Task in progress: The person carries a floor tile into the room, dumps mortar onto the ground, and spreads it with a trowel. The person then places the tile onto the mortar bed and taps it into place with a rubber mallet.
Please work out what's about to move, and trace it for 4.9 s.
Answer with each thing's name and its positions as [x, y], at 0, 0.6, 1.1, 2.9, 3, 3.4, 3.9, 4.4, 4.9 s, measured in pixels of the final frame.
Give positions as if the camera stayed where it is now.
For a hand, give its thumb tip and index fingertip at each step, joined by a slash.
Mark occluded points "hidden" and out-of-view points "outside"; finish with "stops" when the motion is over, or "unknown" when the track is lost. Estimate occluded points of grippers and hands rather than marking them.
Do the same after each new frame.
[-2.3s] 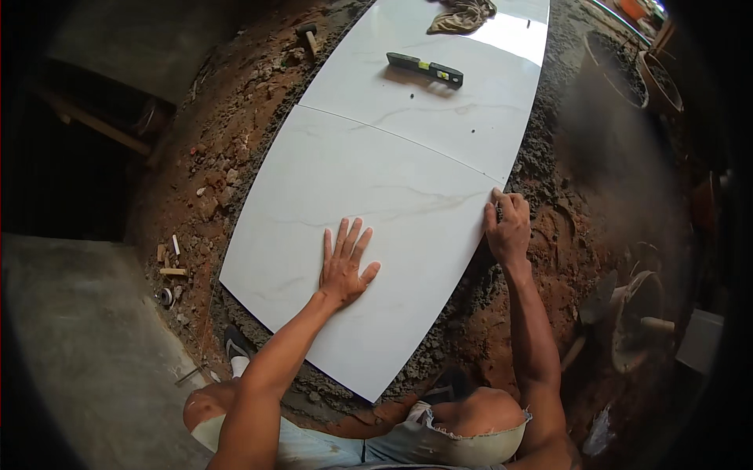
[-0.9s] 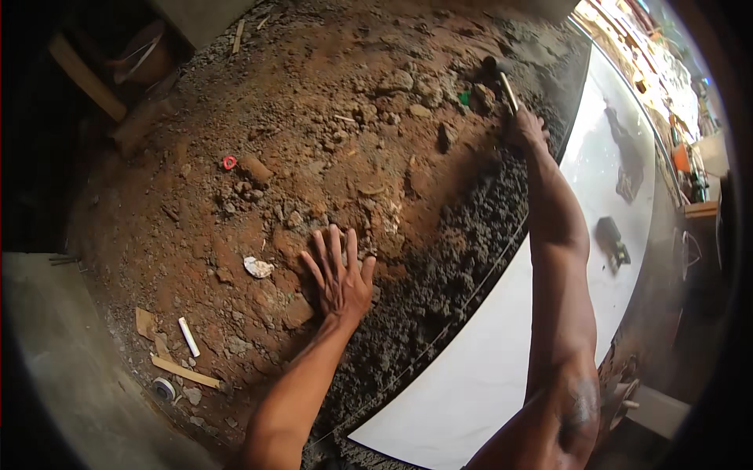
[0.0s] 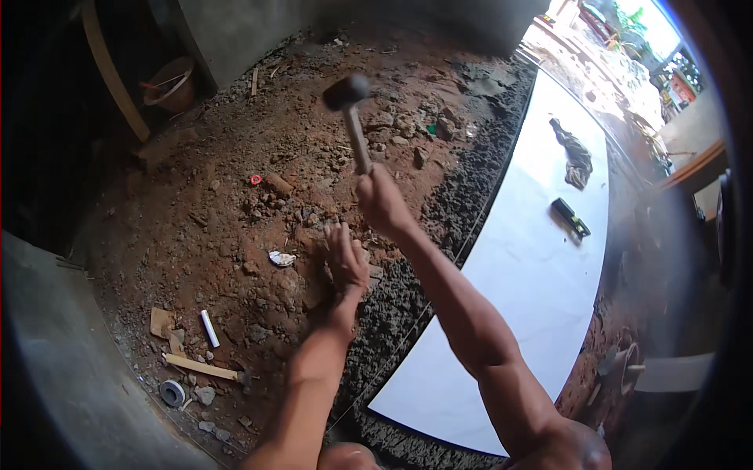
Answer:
black rubber mallet with wooden handle: [354, 123] [201, 337] hidden [217, 428] [223, 420] [223, 428] [224, 437] [293, 449] outside
dirty beige rag: [574, 156] [574, 156] [574, 156] [500, 344] [392, 365] [247, 358] [326, 385] [366, 394] [298, 394]
left hand: [341, 244]/[331, 228] [188, 275]/[194, 294] [91, 322]/[96, 333] [232, 362]/[236, 368] [242, 363]/[244, 366] [286, 381]/[266, 356] [262, 382]/[264, 391] [308, 403]/[300, 401] [263, 426]/[265, 408]
right hand: [347, 181]/[346, 182] [221, 348]/[246, 338] [209, 308]/[179, 266] [551, 366]/[535, 307] [458, 407]/[419, 352] [223, 352]/[225, 329] [302, 394]/[277, 358] [314, 430]/[302, 403] [328, 435]/[307, 428]

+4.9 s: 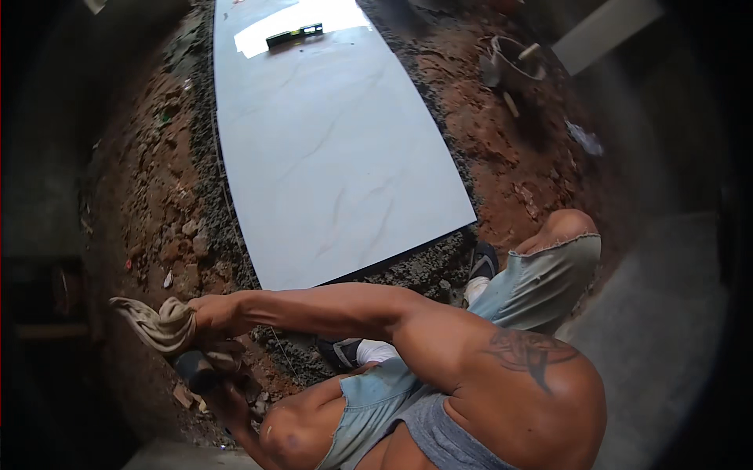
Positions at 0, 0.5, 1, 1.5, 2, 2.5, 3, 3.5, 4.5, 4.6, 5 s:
black rubber mallet with wooden handle: [209, 385] [185, 385] [266, 239] [376, 146] [353, 125] [362, 116] [361, 112] [376, 110] [386, 100] [388, 91] [397, 87]
dirty beige rag: [161, 324] [510, 120] [545, 166] stops
left hand: [220, 375]/[201, 360] [197, 379]/[201, 380] [286, 251]/[286, 267] [353, 393]/[356, 375] [332, 173]/[307, 150] [355, 168]/[332, 139] [355, 167]/[332, 139] [353, 164]/[330, 138] [368, 171]/[337, 149] [367, 170]/[339, 149] [358, 90]/[342, 71]
right hand: [176, 333]/[173, 340] [522, 86]/[507, 84] [267, 255]/[261, 268] [364, 188]/[371, 193] [366, 163]/[372, 165] [376, 142]/[385, 146] [374, 139]/[384, 142] [395, 136]/[407, 136] [419, 122]/[426, 119] [419, 114]/[427, 114] [421, 110]/[429, 114]

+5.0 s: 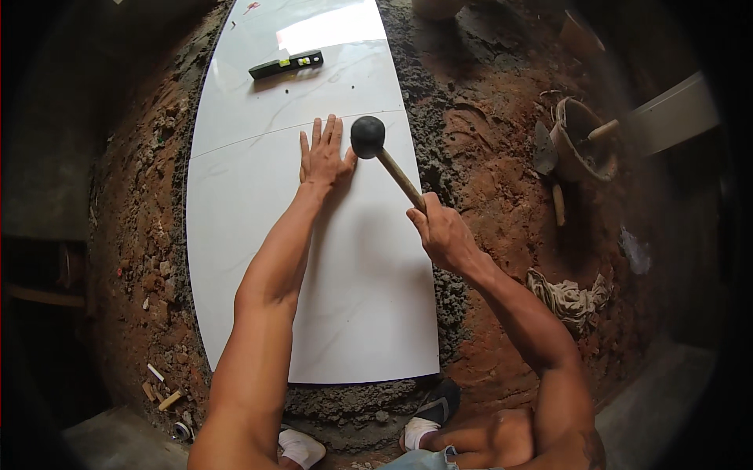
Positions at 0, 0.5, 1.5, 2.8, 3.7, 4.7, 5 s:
black rubber mallet with wooden handle: [388, 163] [398, 161] [274, 194] [340, 417] [301, 201] [248, 184] [241, 181]
right hand: [414, 207]/[427, 211] [424, 202]/[437, 204] [309, 217]/[324, 209] [375, 398]/[369, 384] [332, 230]/[349, 226] [279, 207]/[298, 204] [270, 202]/[290, 201]

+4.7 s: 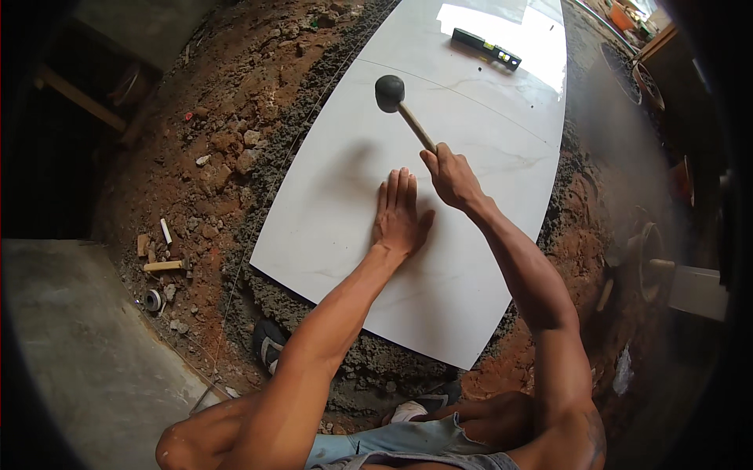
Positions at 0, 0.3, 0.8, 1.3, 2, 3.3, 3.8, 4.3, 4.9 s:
black rubber mallet with wooden handle: [407, 116] [402, 109] [457, 139] [517, 182] [516, 206] [422, 341] [460, 279] [478, 248] [498, 212]
right hand: [425, 154]/[438, 162] [420, 145]/[433, 155] [472, 183]/[480, 194] [516, 225]/[518, 237] [518, 247]/[521, 257] [454, 370]/[465, 365] [471, 314]/[477, 321] [486, 292]/[484, 298] [506, 248]/[507, 258]

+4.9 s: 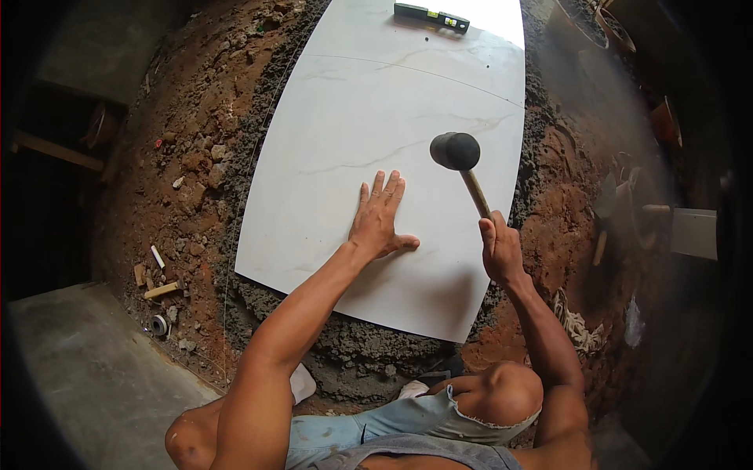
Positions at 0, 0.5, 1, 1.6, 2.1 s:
black rubber mallet with wooden handle: [469, 180] [468, 160] [420, 116] [410, 121] [477, 153]
right hand: [483, 216]/[488, 225] [482, 196]/[485, 208] [443, 149]/[452, 163] [435, 152]/[446, 164] [495, 188]/[499, 200]

